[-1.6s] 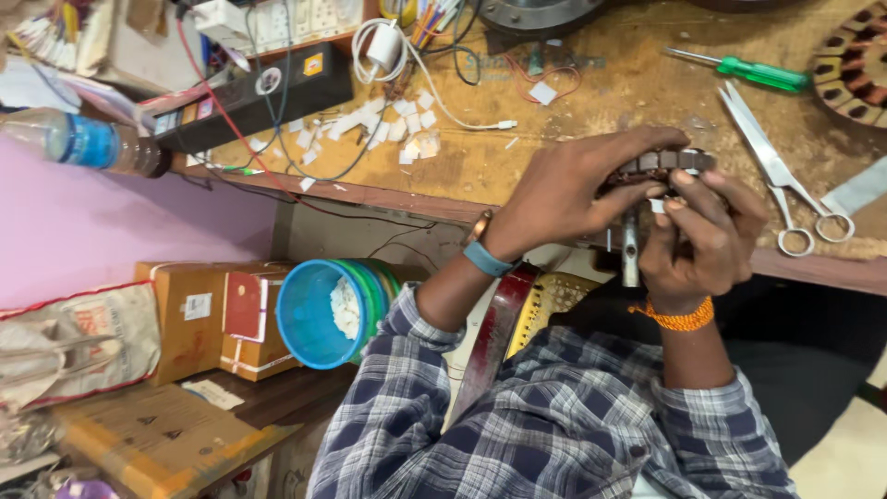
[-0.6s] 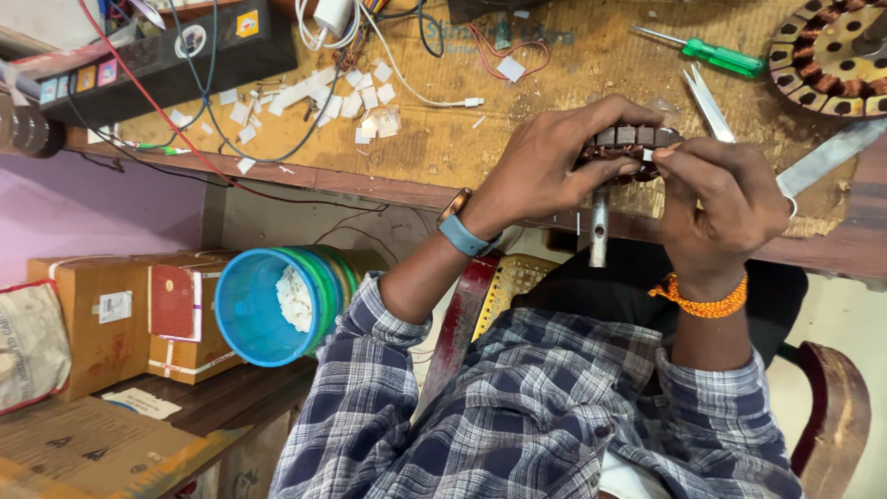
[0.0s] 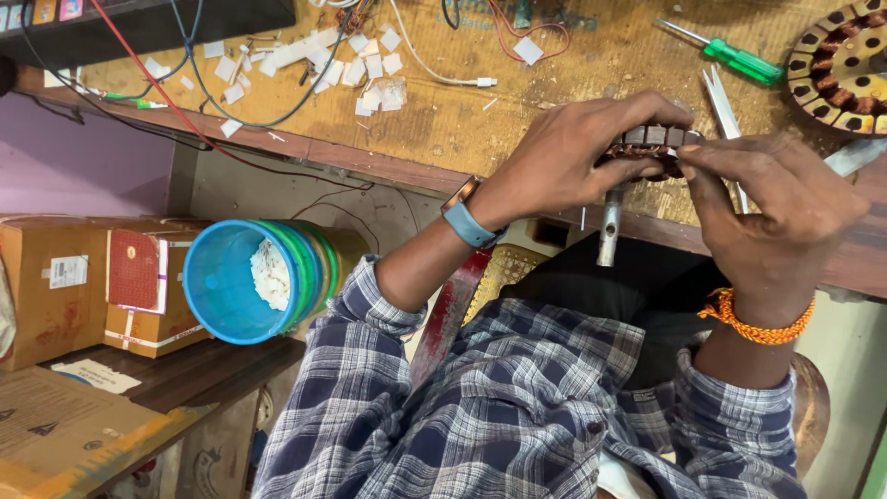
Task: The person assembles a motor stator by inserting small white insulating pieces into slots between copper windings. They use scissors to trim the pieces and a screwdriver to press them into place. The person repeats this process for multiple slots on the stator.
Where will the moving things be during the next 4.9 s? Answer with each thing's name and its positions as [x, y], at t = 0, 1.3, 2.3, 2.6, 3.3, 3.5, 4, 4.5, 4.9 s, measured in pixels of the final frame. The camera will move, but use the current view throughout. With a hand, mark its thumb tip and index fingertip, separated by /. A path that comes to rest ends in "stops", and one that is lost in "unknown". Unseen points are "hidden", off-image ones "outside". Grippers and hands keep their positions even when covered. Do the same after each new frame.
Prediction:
copper-wound stator with dark rim and steel shaft: [640, 143] [655, 163] [670, 168] [670, 164] [670, 162] [656, 171] [632, 172] [628, 190] [625, 200]
small white insulating piece: [672, 152] [680, 174] [691, 176] [684, 171] [677, 180] [675, 182] [652, 185] [635, 206] [638, 214]
left hand: [663, 172]/[686, 116] [673, 181]/[688, 147] [687, 181]/[682, 148] [675, 173]/[678, 143] [646, 181]/[672, 138] [643, 183]/[676, 145] [635, 207]/[624, 147] [631, 214]/[610, 168] [632, 222]/[612, 180]
right hand: [696, 155]/[703, 153] [702, 174]/[702, 184] [725, 183]/[712, 187] [716, 185]/[699, 187] [691, 167]/[688, 170] [651, 183]/[706, 157] [644, 194]/[676, 156] [630, 208]/[662, 169] [635, 225]/[664, 181]

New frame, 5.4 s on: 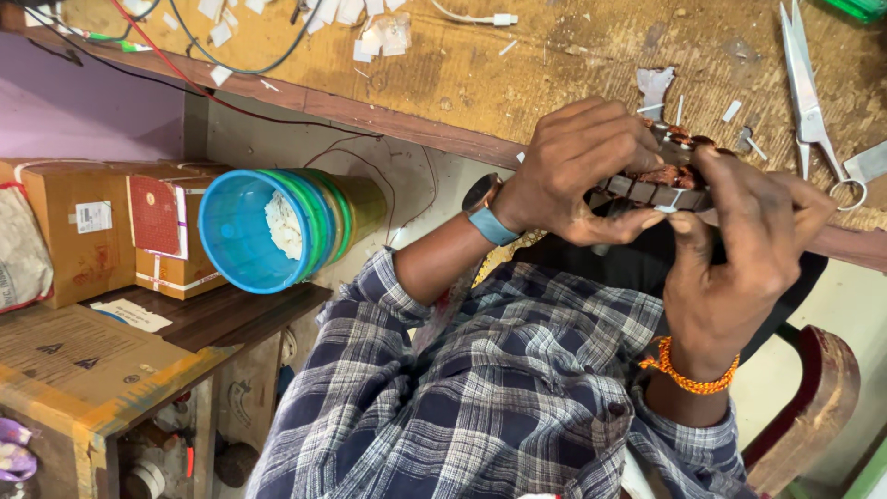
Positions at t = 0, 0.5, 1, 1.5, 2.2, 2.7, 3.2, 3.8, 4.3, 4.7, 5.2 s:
copper-wound stator with dark rim and steel shaft: [654, 183] [663, 189] [698, 107] [686, 29] stops
small white insulating piece: [668, 207] [687, 193] hidden hidden hidden hidden hidden hidden hidden hidden hidden
small white insulating piece: hidden hidden hidden hidden hidden hidden hidden hidden hidden [459, 97] [586, 195]
left hand: [657, 212]/[643, 165] [669, 218]/[647, 161] [670, 141]/[700, 82] [660, 79]/outside [399, 41]/[392, 12] [315, 14]/[305, 7] [339, 29]/outside [358, 37]/[340, 12] [377, 47]/[369, 20] [437, 110]/[438, 96] [658, 270]/[705, 225]
right hand: [667, 209]/[705, 163] [681, 199]/[700, 172] [873, 227]/[857, 202] [821, 233]/[798, 230] [809, 242]/[793, 239] [791, 242]/[779, 238] [784, 238]/[778, 232] [859, 239]/[862, 230] [850, 235]/[848, 232] [837, 247]/[847, 241] [686, 248]/[683, 222]

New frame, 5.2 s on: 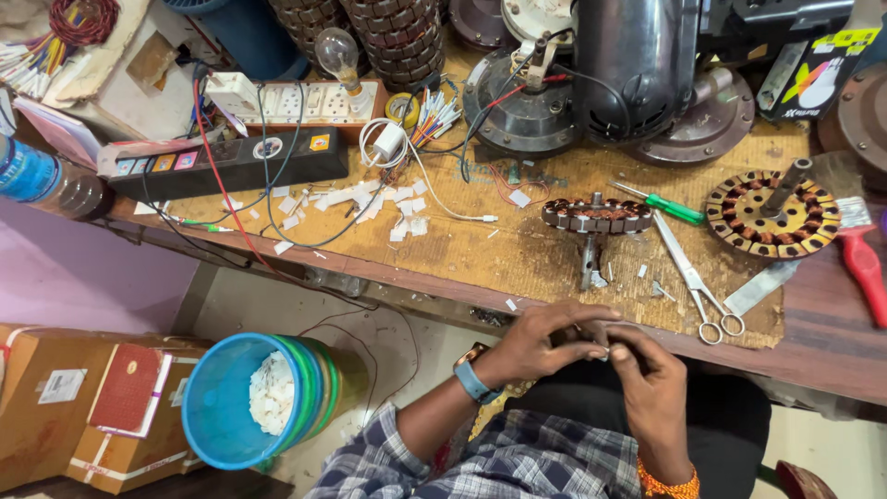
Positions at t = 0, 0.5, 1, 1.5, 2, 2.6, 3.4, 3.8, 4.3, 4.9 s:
steel scissors: [690, 276] [690, 276] [690, 276] [690, 276] [701, 321] [723, 388] [659, 387] [655, 387] [649, 382] [786, 397]
small white insulating piece: [539, 303] [628, 369] [630, 380] [663, 361] [701, 340] [704, 326] [680, 336] [676, 334] [669, 330] [677, 326]
left hand: [596, 354]/[613, 312] [622, 383]/[643, 351] [636, 393]/[639, 380] [675, 370]/[697, 358] [696, 341]/[709, 318] [706, 322]/[709, 313] [678, 328]/[679, 318] [673, 326]/[670, 317] [669, 323]/[667, 315] [661, 317]/[664, 315]
right hand: [614, 344]/[609, 329] [628, 386]/[626, 373] [640, 389]/[653, 380] [713, 338]/[732, 337] [717, 386]/[745, 358] [678, 442]/[678, 400] [635, 464]/[619, 406] [634, 468]/[616, 406] [628, 457]/[612, 410] [705, 390]/[711, 366]

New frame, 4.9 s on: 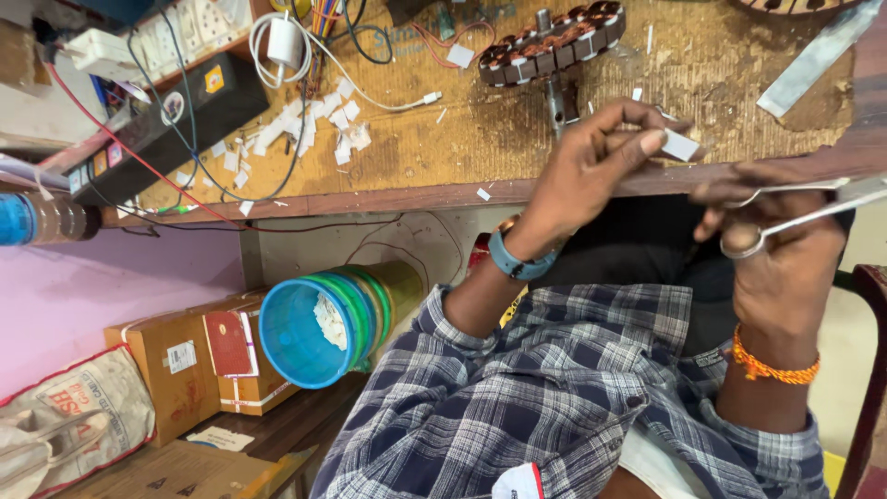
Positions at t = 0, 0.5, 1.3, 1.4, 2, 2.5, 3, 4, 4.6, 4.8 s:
steel scissors: [836, 197] [869, 198] [808, 142] [796, 120] [644, 205] [643, 206] [693, 194] [627, 210] [622, 222] [635, 227]
small white insulating piece: [679, 146] [714, 181] [684, 170] [678, 169] [629, 150] [624, 153] [613, 130] [619, 162] [615, 164] [608, 153]
left hand: [655, 142]/[663, 135] [698, 201]/[712, 162] [666, 183]/[671, 169] [661, 169]/[666, 153] [617, 142]/[617, 135] [616, 146]/[616, 143] [597, 128]/[601, 116] [610, 162]/[614, 154] [606, 156]/[610, 153] [599, 147]/[606, 133]
right hand: [711, 225]/[727, 186] [725, 180]/[773, 180] [685, 173]/[718, 161] [682, 188]/[707, 163] [638, 312]/[609, 251] [636, 313]/[619, 256] [642, 277]/[642, 236] [602, 306]/[603, 254] [603, 299]/[602, 262] [613, 291]/[614, 263]

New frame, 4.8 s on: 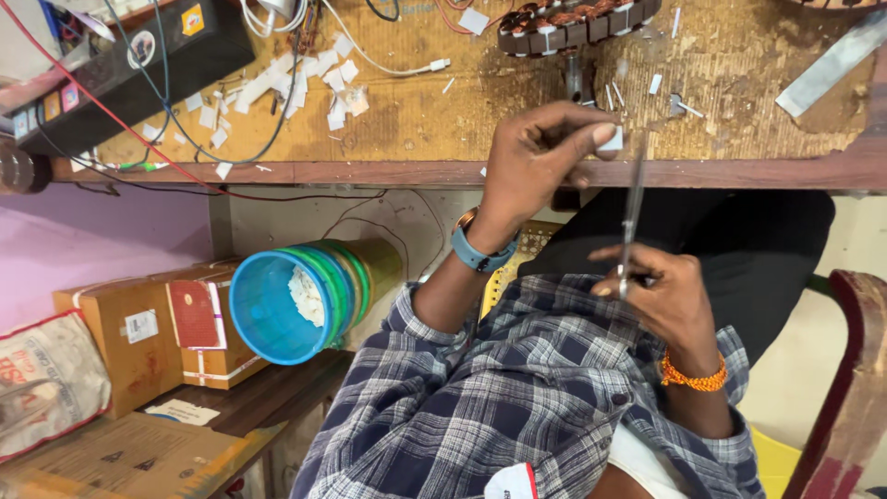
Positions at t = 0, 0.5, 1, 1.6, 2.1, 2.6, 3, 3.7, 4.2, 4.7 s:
steel scissors: [631, 219] [743, 100] outside outside stops
small white insulating piece: [610, 139] [628, 159] [736, 165] [722, 114] hidden hidden hidden [650, 180] [672, 182] hidden
left hand: [601, 132]/[609, 118] [604, 163]/[617, 148] [716, 167]/[721, 159] [703, 117]/[707, 101] [684, 110]/[675, 108] [680, 115]/[677, 114] [672, 99]/[667, 97] [634, 192]/[624, 185] [676, 196]/[670, 173] [681, 201]/[686, 174]
right hand: [600, 282]/[602, 254] [727, 173]/[774, 137] [773, 70]/[761, 63] [740, 20]/outside [699, 127]/[704, 105] [691, 151]/[706, 150] [690, 143]/[707, 136] [663, 176]/[659, 159] [679, 176]/[683, 167] [699, 175]/[711, 142]

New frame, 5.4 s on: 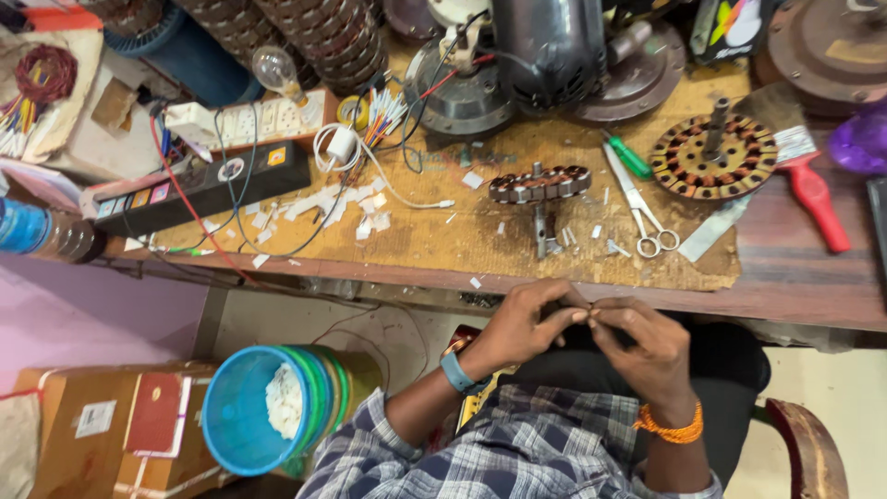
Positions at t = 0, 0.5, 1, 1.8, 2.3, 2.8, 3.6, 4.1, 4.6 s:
copper-wound stator with dark rim and steel shaft: [539, 186] [539, 186] [539, 186] [539, 186] [539, 186] [539, 186] [538, 182] [534, 191] [514, 199]
small white insulating piece: hidden [592, 318] [588, 314] hidden hidden [561, 319] [627, 288] [569, 227] [531, 217]
left hand: [581, 317]/[580, 312] [584, 314]/[586, 312] [584, 315]/[583, 310] [564, 298]/[557, 290] [553, 302]/[554, 287] [554, 331]/[555, 305] [547, 206]/[548, 154] [547, 208]/[527, 132] [525, 214]/[521, 168]
right hand: [593, 321]/[601, 313] [597, 321]/[601, 311] [597, 320]/[601, 308] [582, 290]/[581, 285] [566, 302]/[579, 293] [571, 317]/[575, 318] [629, 288]/[634, 286] [578, 218]/[585, 221] [529, 213]/[542, 214]

